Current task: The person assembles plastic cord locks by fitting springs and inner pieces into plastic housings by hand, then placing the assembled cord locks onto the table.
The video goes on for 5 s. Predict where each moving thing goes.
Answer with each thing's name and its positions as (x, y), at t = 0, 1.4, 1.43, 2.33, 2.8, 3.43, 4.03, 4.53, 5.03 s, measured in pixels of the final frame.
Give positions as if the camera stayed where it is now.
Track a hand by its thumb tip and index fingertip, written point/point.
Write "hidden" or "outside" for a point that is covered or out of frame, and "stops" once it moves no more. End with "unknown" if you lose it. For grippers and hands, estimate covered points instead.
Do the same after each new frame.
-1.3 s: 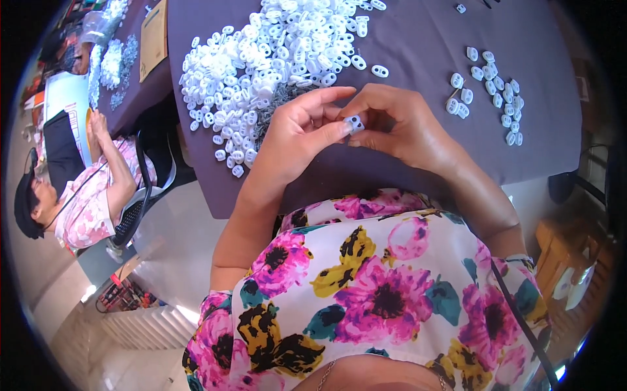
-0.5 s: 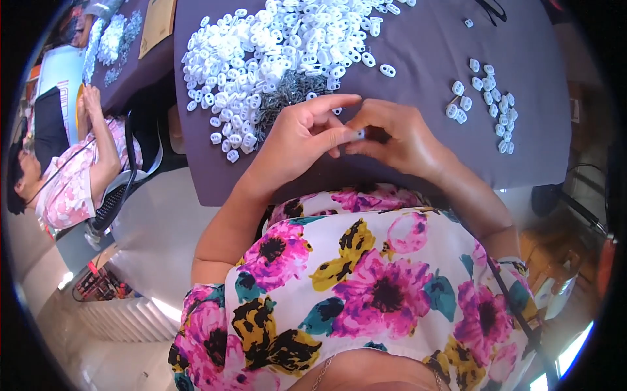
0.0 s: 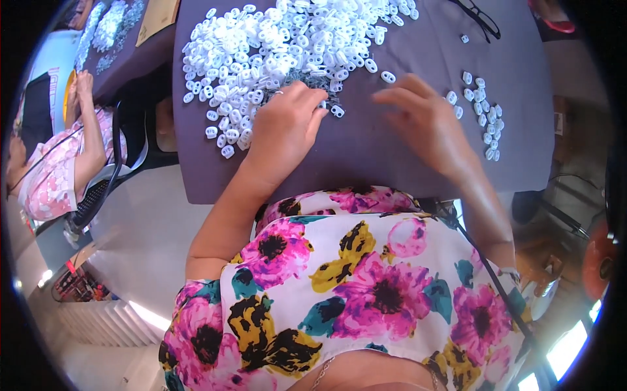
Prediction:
small white cord lock inner piece: hidden (383, 115) (383, 116) (348, 100) (380, 81) (373, 84) (376, 87) (368, 92) (367, 92)
left hand: (321, 110)/(322, 97) (316, 117)/(315, 107) (317, 117)/(316, 108) (327, 102)/(324, 101) (338, 102)/(339, 93) (348, 100)/(349, 94) (357, 93)/(356, 86) (357, 97)/(359, 85) unknown
right hand: (392, 116)/(383, 98) (389, 114)/(385, 110) (388, 115)/(383, 110) (357, 100)/(347, 93) (385, 82)/(379, 79) (378, 87)/(370, 80) (382, 89)/(377, 81) (375, 97)/(373, 88) (373, 97)/(371, 90)

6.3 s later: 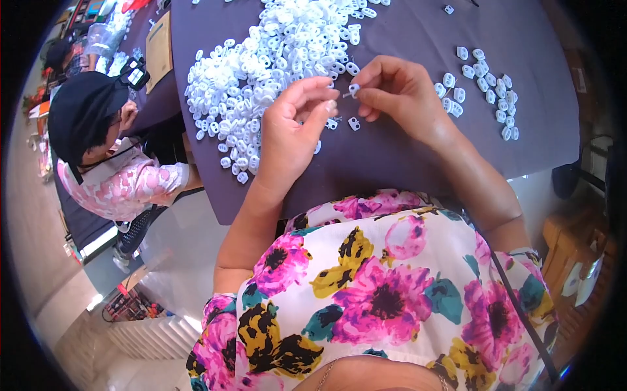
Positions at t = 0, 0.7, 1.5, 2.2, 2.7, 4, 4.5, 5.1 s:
white oval cord lock housing: (316, 147) (316, 148) (315, 149) (336, 115) (330, 112) (340, 120) (337, 112) (346, 130)
small white cord lock inner piece: (355, 90) (358, 80) (364, 75) (348, 102) (349, 101) (346, 114) (344, 112) (349, 129)
small metal spring: (346, 95) (349, 85) (355, 80) (343, 108) (341, 108) hidden hidden hidden
small white cord lock inner piece: (354, 123) (346, 118) (340, 148) stops
left hand: (333, 106)/(333, 90) (344, 122)/(341, 116) (316, 152)/(313, 141) (339, 123)/(340, 101) (340, 121)/(328, 102) (346, 127)/(341, 114) (340, 122)/(336, 97) (336, 129)/(340, 105)
right hand: (361, 92)/(357, 87) (366, 83)/(362, 75) (371, 78)/(366, 71) (358, 101)/(352, 96) (357, 105)/(350, 95) (350, 116)/(352, 113) (355, 113)/(346, 95) (347, 144)/(340, 127)

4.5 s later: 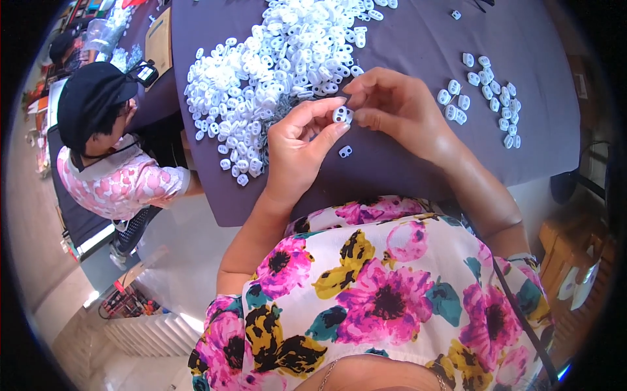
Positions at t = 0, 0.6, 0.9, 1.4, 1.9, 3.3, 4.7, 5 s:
white oval cord lock housing: (341, 115) (350, 134) (351, 134) hidden hidden hidden hidden hidden
small white cord lock inner piece: (349, 115) (353, 133) (354, 132) hidden hidden hidden hidden hidden
small white cord lock inner piece: hidden hidden hidden hidden hidden hidden (366, 103) (352, 116)
left hand: (344, 125)/(340, 100) (340, 132)/(344, 108) (340, 132)/(344, 113) (322, 128)/(323, 116) (328, 137)/(326, 130) (334, 147)/(337, 127) (331, 128)/(328, 124) (326, 129)/(329, 124)
right hand: (359, 117)/(351, 98) (351, 148)/(344, 130) (348, 147)/(344, 131) (453, 87)/(443, 64) (388, 60)/(384, 47) (369, 85)/(365, 80) (371, 102)/(364, 97) (359, 116)/(349, 110)

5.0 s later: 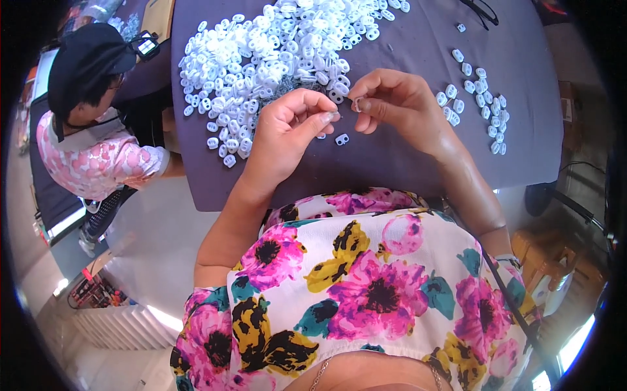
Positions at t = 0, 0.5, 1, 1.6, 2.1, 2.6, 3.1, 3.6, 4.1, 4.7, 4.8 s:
small white cord lock inner piece: (357, 104) (355, 112) (353, 116) (358, 116) (356, 112) stops
small metal spring: (338, 113) (336, 117) (346, 119) (350, 118) (344, 115) (339, 114) (347, 110) stops
left hand: (328, 114)/(332, 109) (329, 119)/(332, 111) (335, 121)/(337, 117) (338, 120)/(339, 116) (336, 118)/(337, 125) (330, 112)/(332, 114) (339, 110)/(342, 108) stops
right hand: (363, 104)/(355, 98) (355, 113)/(352, 110) (353, 118)/(352, 119) (355, 124)/(357, 121) (358, 124)/(360, 113) (359, 111)/(351, 111) (359, 113)/(350, 105) (359, 112)/(353, 107) stops

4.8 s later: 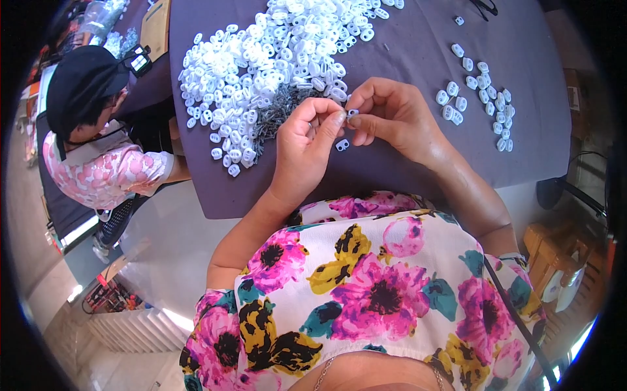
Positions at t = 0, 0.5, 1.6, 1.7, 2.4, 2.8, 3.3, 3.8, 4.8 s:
white oval cord lock housing: hidden hidden (336, 99) (334, 99) (327, 108) (335, 114) (337, 113) (337, 112) (345, 115)
small white cord lock inner piece: (353, 114) (352, 110) (369, 84) (368, 84) (354, 99) (353, 104) (353, 105) (351, 105) (352, 112)
small metal spring: (346, 115) (347, 112) (359, 85) (358, 86) (350, 99) (345, 107) (345, 109) (344, 109) hidden
left hand: (341, 114)/(344, 112) (339, 111)/(342, 109) (345, 108)/(342, 97) (342, 109)/(341, 98) (327, 109)/(334, 100) (340, 120)/(343, 95) (338, 119)/(338, 105) (337, 120)/(338, 104) (342, 124)/(345, 103)
right hand: (355, 119)/(352, 112) (354, 114)/(351, 110) (373, 88)/(368, 78) (371, 89)/(366, 79) (361, 104)/(354, 96) (362, 107)/(354, 98) (359, 109)/(352, 101) stops

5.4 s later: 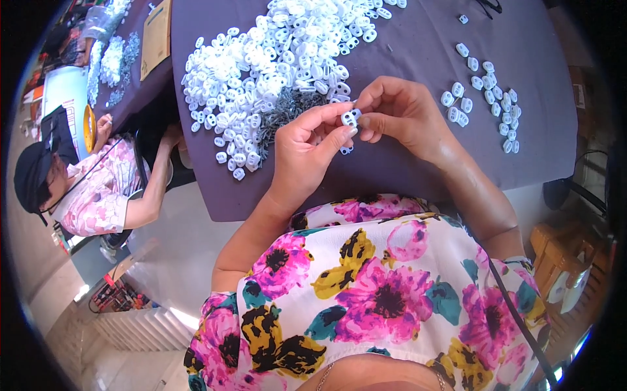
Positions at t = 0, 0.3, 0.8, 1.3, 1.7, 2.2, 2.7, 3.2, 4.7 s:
white oval cord lock housing: (349, 119) (348, 118) (347, 118) (347, 122) (347, 127) (361, 137) (363, 147) hidden hidden
small white cord lock inner piece: (356, 114) (355, 114) (356, 114) (354, 119) (356, 131) (365, 138) (366, 147) hidden hidden
small white cord lock inner piece: (346, 150) (346, 150) (346, 150) (346, 150) (346, 150) (346, 150) (346, 150) (346, 150) (346, 94)
white oval cord lock housing: hidden hidden hidden hidden hidden hidden hidden (351, 105) (326, 115)
left hand: (349, 131)/(349, 106) (347, 130)/(349, 102) (347, 130)/(349, 103) (345, 132)/(350, 108) (343, 135)/(343, 97) (352, 136)/(359, 104) (358, 150)/(367, 111) (330, 120)/(332, 104) (326, 116)/(329, 103)
right hand: (364, 119)/(360, 108) (363, 118)/(360, 108) (363, 118)/(359, 109) (359, 123)/(358, 117) (367, 138)/(353, 114) (362, 157)/(356, 141) (362, 166)/(361, 155) (452, 104)/(449, 81) (356, 95)/(356, 88)

